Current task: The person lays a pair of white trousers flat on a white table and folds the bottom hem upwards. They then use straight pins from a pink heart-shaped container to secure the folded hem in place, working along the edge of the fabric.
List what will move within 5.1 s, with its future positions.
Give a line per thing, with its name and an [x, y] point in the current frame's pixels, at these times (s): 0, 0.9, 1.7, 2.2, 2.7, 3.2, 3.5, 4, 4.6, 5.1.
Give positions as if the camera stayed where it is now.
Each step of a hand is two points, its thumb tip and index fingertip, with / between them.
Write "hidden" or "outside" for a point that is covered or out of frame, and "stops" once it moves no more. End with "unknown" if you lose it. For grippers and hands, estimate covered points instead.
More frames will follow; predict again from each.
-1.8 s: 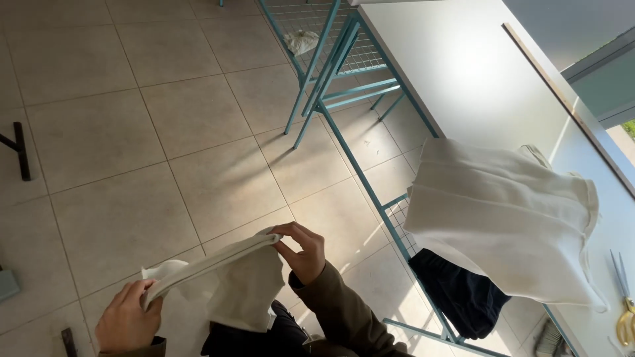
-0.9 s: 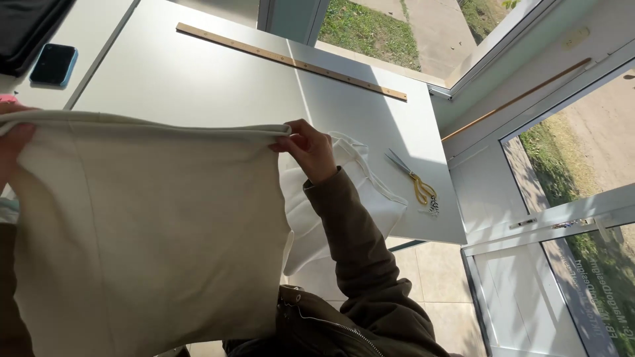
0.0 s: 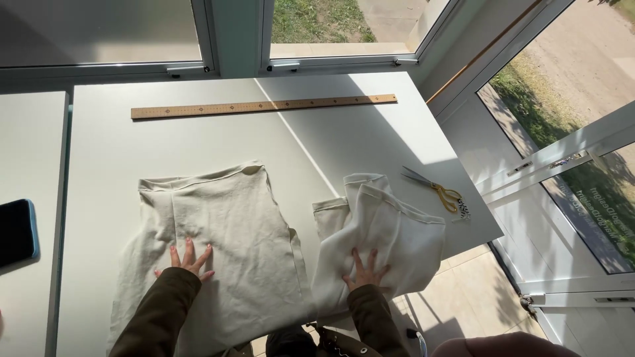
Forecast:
cream-white trousers: [208, 256] [206, 238] [208, 220] [208, 231] [215, 220] [222, 230] [226, 223] [141, 212] [94, 157] [85, 158]
crumpled white garment pile: [377, 243] [405, 214] [374, 198] stops
left hand: [214, 274]/[211, 245] [215, 235]/[203, 209] [149, 328]/[150, 292] [156, 325]/[163, 296] [207, 231]/[207, 209] [204, 153]/[202, 147] [216, 150]/[215, 150] [124, 153]/[131, 148] outside outside
right hand: [342, 274]/[356, 243] [395, 215]/[373, 198] [299, 281]/[298, 253] [307, 275]/[307, 253] [285, 221]/[289, 209] [277, 190]/[277, 184] [254, 165]/[252, 156] [187, 187]/[175, 176] [239, 115]/[241, 107] [248, 87]/[263, 81]

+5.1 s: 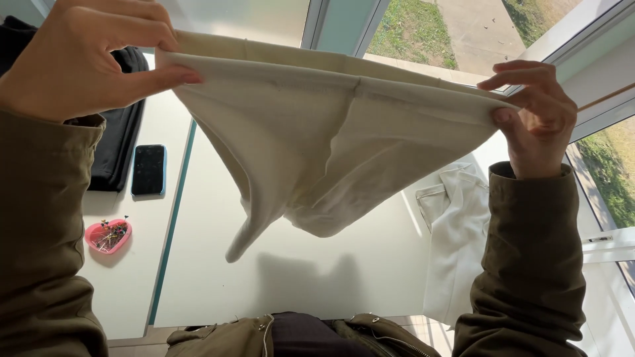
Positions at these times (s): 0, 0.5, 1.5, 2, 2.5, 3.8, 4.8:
cream-white trousers: [317, 139] [325, 110] [309, 203] [307, 207] stops
right hand: [477, 114]/[478, 107] [498, 106]/[500, 102] [331, 294]/[338, 268] [322, 279]/[320, 263] [317, 281]/[317, 274] [333, 256]/[334, 254] [360, 289]/[358, 285]

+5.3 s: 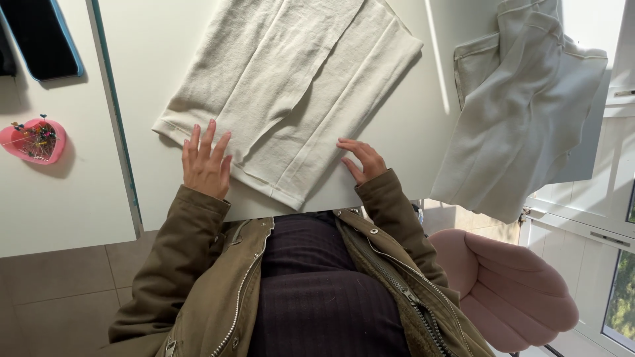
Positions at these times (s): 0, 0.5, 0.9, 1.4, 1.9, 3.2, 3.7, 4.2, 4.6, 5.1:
cream-white trousers: [293, 89] [282, 94] [277, 73] [295, 77] [282, 93] [296, 113] [300, 113] [298, 116] [300, 120] [300, 124]
left hand: [204, 155]/[210, 136] [223, 126]/[227, 94] [340, 87]/[355, 56] outside outside [298, 82]/[296, 77] [297, 93]/[301, 80] [311, 93]/[308, 93] [308, 104]/[305, 97] [305, 103]/[309, 100]
right hand: [337, 169]/[332, 153] [341, 159]/[338, 136] [382, 83]/[391, 65] [378, 82]/[388, 65] [289, 103]/[282, 79] [310, 92]/[311, 88] [314, 96]/[316, 91] [317, 103]/[316, 95] [313, 109]/[314, 100] [312, 114]/[312, 105]

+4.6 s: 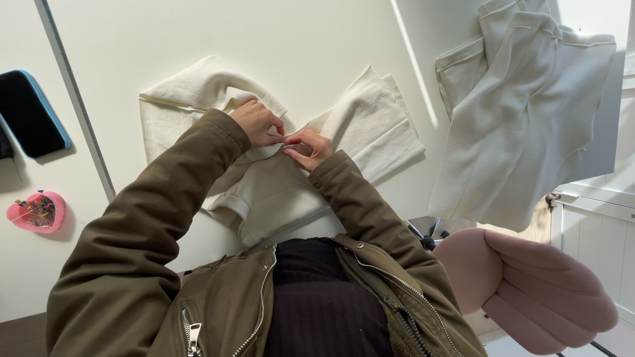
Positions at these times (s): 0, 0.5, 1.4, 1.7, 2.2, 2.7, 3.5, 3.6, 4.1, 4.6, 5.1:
cream-white trousers: [276, 161] [276, 165] [276, 172] [276, 174] [277, 186] [273, 182] [251, 162] [256, 165] [257, 157] [238, 140] [228, 161]
straight pin with teal head: [41, 193] [41, 193] [41, 193] [41, 193] [41, 193] [41, 193] [41, 193] [41, 193] [41, 193] [38, 193] [235, 162]
left hand: [282, 143]/[279, 136] [278, 145]/[282, 141] [277, 151]/[281, 146] [277, 156]/[282, 153] [279, 168]/[281, 165] [267, 185]/[259, 178] [240, 149]/[232, 145] [246, 150]/[239, 147] [247, 143]/[241, 141] [247, 156]/[241, 150] [231, 160]/[230, 153]
right hand: [287, 149]/[286, 140] [287, 153]/[286, 145] [289, 164]/[293, 154] [284, 175]/[286, 167] [286, 169]/[291, 164] [331, 159]/[343, 150] [360, 97]/[371, 95] [369, 100]/[380, 99] [184, 97]/[169, 80] [45, 188]/[40, 184] [232, 156]/[235, 155]

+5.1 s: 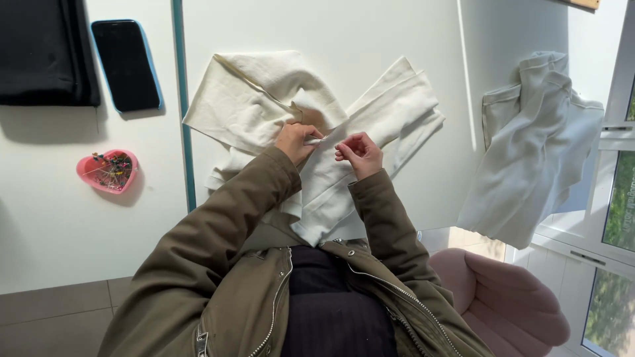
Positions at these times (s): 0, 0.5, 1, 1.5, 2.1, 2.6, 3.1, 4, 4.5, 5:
cream-white trousers: [317, 149] [328, 135] [335, 133] [337, 132] [332, 134] [335, 134] [336, 134] [386, 97] [416, 141] [307, 184]
straight pin with teal head: [337, 149] [326, 149] [324, 154] [323, 153] [316, 155] [316, 158] [315, 156] hidden hidden [284, 163]
left hand: [319, 148]/[322, 141] [325, 139]/[324, 131] [327, 137]/[325, 131] [329, 138]/[327, 132] [322, 142]/[324, 140] [320, 143]/[322, 139] [326, 146]/[323, 136] [370, 102]/[369, 97] [398, 125]/[392, 107] [292, 164]/[289, 147]
right hand: [334, 144]/[336, 143] [329, 150]/[330, 147] [327, 153]/[329, 152] [328, 153]/[330, 152] [325, 159]/[326, 154] [324, 161]/[325, 157] [331, 157]/[333, 152] [474, 125]/[486, 120] [530, 181]/[554, 179] [415, 142]/[420, 128]

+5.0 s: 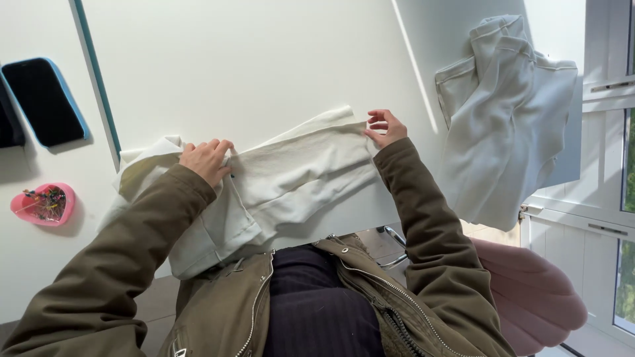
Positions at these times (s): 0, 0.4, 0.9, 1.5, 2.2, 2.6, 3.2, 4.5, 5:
cream-white trousers: [253, 188] [249, 186] [247, 188] [270, 183] [280, 176] [262, 163] [263, 173] [262, 186] [260, 184]
left hand: [233, 170]/[229, 153] [228, 164]/[230, 146] [228, 167]/[230, 152] [331, 126]/[328, 90] [331, 102]/[329, 97] [305, 230]/[323, 192] [276, 224]/[288, 192] [269, 154]/[258, 155] [263, 151]/[254, 148]
right hand: [363, 130]/[367, 115] [358, 118]/[364, 112] [354, 117]/[351, 108] [360, 107]/[361, 77] [373, 159]/[372, 153] [376, 156]/[381, 146] [381, 163]/[381, 157] [365, 114]/[369, 113] [320, 62]/[326, 54]

